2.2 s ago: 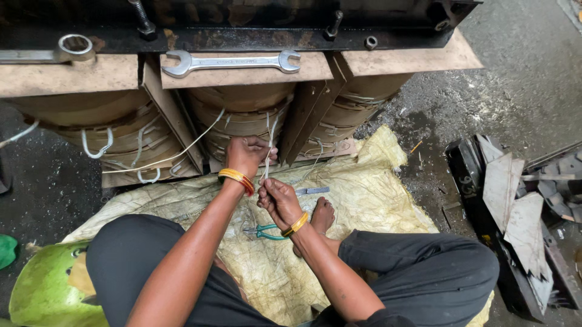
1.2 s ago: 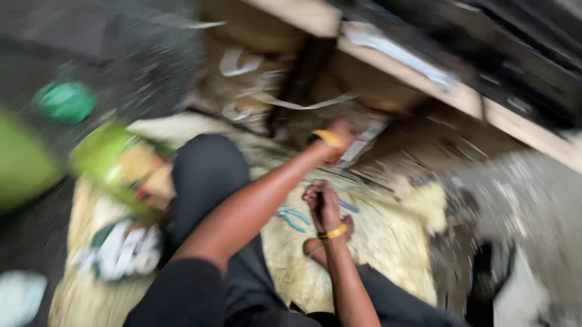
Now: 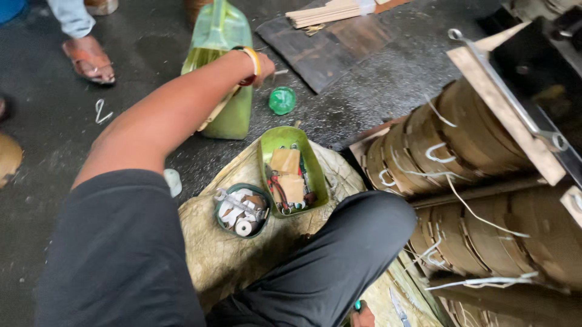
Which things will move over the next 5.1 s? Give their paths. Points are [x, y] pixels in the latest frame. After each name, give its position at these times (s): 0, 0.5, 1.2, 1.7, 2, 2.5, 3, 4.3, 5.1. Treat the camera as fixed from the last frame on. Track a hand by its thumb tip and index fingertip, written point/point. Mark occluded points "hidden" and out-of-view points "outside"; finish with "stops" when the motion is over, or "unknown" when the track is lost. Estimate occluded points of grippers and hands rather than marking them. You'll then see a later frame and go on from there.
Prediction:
teal-handled cutting pliers: [357, 306] [351, 285] outside outside outside [378, 322] [375, 301] stops
long white insulating sleeve: hidden [302, 175] outside outside outside [373, 293] [338, 241] stops
short white sleeve piece: hidden hidden hidden hidden hidden [362, 307] [356, 320] [341, 309] [341, 309]
left hand: [267, 86]/[281, 85] [420, 254]/[455, 268] [425, 317]/[444, 324] [413, 324]/outside outside [360, 313]/[366, 316] [393, 261]/[391, 263] [372, 287]/[367, 282] [374, 289]/[367, 282]
right hand: [349, 299]/[358, 290] [339, 282]/[338, 285] [380, 322]/[395, 302] [374, 324]/[373, 326] outside [362, 318]/[377, 309] [362, 317]/[368, 311] [349, 306]/[352, 294] [349, 305]/[351, 295]

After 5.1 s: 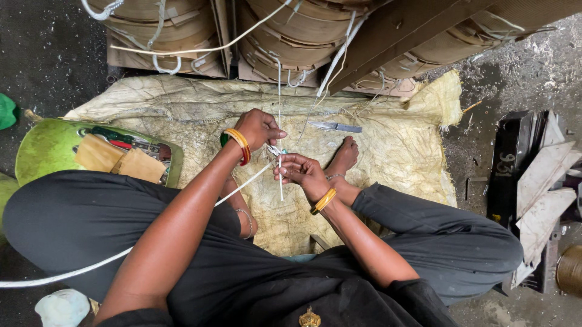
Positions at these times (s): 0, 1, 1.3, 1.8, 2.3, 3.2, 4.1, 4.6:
short white sleeve piece: [281, 179] [286, 155] [284, 153] [287, 140] [293, 138] [295, 125] [289, 122] [294, 107]
left hand: [285, 136]/[277, 136] [287, 133]/[287, 129] [287, 131]/[282, 131] [288, 110]/[284, 111] [278, 115]/[277, 108] [290, 110]/[295, 109] [289, 92]/[291, 94] [298, 90]/[293, 95]
right hand: [282, 170]/[277, 161] [287, 141]/[285, 137] [286, 138]/[290, 131] [289, 126]/[293, 118] [294, 125]/[299, 118] [295, 116]/[286, 121] [287, 113]/[285, 112] [292, 109]/[289, 110]

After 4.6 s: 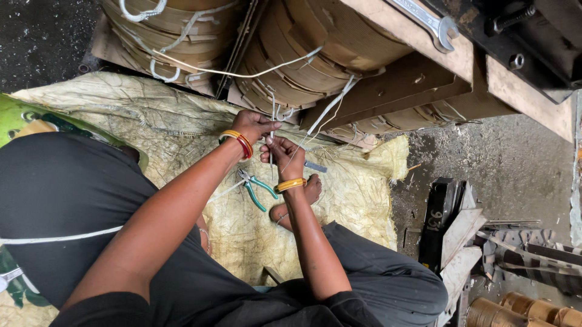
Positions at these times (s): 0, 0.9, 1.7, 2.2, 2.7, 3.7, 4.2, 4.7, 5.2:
short white sleeve piece: [272, 139] [275, 129] [274, 126] [273, 124] [273, 124] [280, 121] [280, 121] [279, 117] [279, 106]
left hand: [279, 125]/[273, 127] [282, 120]/[276, 122] [281, 121]/[274, 121] [275, 122]/[278, 124] [276, 120]/[282, 122] [285, 114]/[283, 115] [284, 116]/[291, 123] [285, 116]/[286, 122] [282, 113]/[273, 110]
right hand: [271, 140]/[267, 141] [272, 136]/[270, 139] [271, 139]/[269, 141] [273, 133]/[267, 137] [271, 138]/[265, 141] [280, 139]/[276, 146] [284, 138]/[278, 144] [284, 141]/[279, 148] [299, 146]/[293, 141]

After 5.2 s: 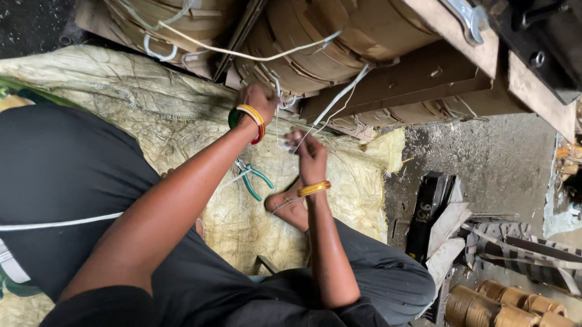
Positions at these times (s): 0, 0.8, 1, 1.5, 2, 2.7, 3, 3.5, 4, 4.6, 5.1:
flat steel knife blade: [313, 157] [313, 157] [313, 157] [313, 157] [313, 157] [313, 157] [313, 157] [313, 157] [305, 142] [264, 134] [263, 128]
short white sleeve piece: [277, 91] hidden hidden hidden hidden hidden hidden [274, 89] [268, 103] [266, 101] [265, 97]
white-sleeved lead wire: [338, 97] [341, 92] [341, 91] [346, 87] [343, 87] [342, 86] [339, 87] stops
left hand: [281, 98]/[271, 94] [358, 92]/[384, 79] [341, 75]/[349, 69] [325, 101]/[321, 102] [307, 94]/[304, 96] [296, 98]/[301, 93] [299, 98]/[303, 94] [270, 112]/[276, 114] [262, 131]/[263, 117] [251, 127]/[258, 117] [248, 124]/[251, 122]
right hand: [297, 134]/[291, 128] [323, 116]/[321, 115] [322, 117]/[318, 115] [313, 121]/[311, 118] [320, 109]/[317, 104] [309, 110]/[313, 102] [311, 106]/[311, 100] [287, 152]/[287, 143] [295, 154]/[292, 145] [271, 143]/[270, 133] [272, 140]/[271, 134]

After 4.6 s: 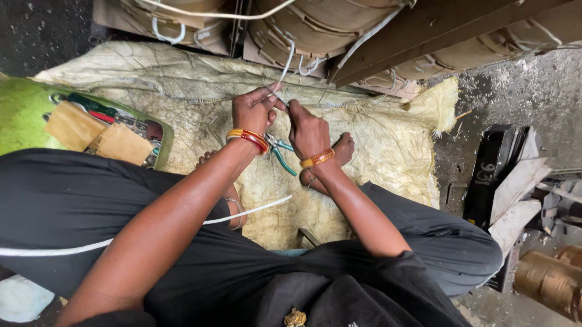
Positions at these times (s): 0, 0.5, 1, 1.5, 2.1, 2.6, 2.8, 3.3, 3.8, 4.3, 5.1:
flat steel knife blade: [284, 103] [283, 95] [302, 129] stops
left hand: [276, 97]/[281, 85] [272, 95]/[275, 92] [281, 88]/[283, 96] [220, 97]/[222, 93] [313, 63]/[313, 55] [319, 53]/[334, 44] [321, 53]/[330, 50] [312, 46]/[325, 48] [312, 52]/[324, 49] [320, 53]/[325, 52] [321, 51]/[327, 47]
right hand: [298, 112]/[296, 101] [298, 108]/[297, 102] [315, 139]/[313, 134] [339, 97]/[343, 89] [328, 68]/[329, 62] [331, 60]/[325, 66] [334, 60]/[324, 65] [333, 65]/[332, 58] [332, 67]/[330, 60] [331, 68]/[326, 70] [339, 61]/[329, 70]

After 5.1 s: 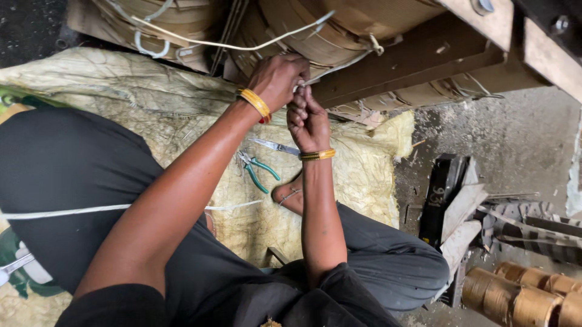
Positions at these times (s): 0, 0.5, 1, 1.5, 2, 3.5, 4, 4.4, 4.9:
white-sleeved lead wire: [338, 68] [342, 65] [338, 66] [322, 61] [295, 46] hidden hidden hidden [341, 74]
left hand: [297, 79]/[302, 76] [300, 76]/[305, 73] [298, 77]/[304, 74] [282, 73]/[288, 70] [254, 58]/[256, 55] [308, 77]/[318, 56] unknown
right hand: [313, 89]/[303, 97] [303, 86]/[306, 87] [309, 95]/[320, 94] [286, 84]/[279, 89] [271, 93]/[274, 83] [300, 82]/[310, 68] [286, 130]/[301, 114] [268, 174]/[276, 149] [256, 170]/[263, 161]

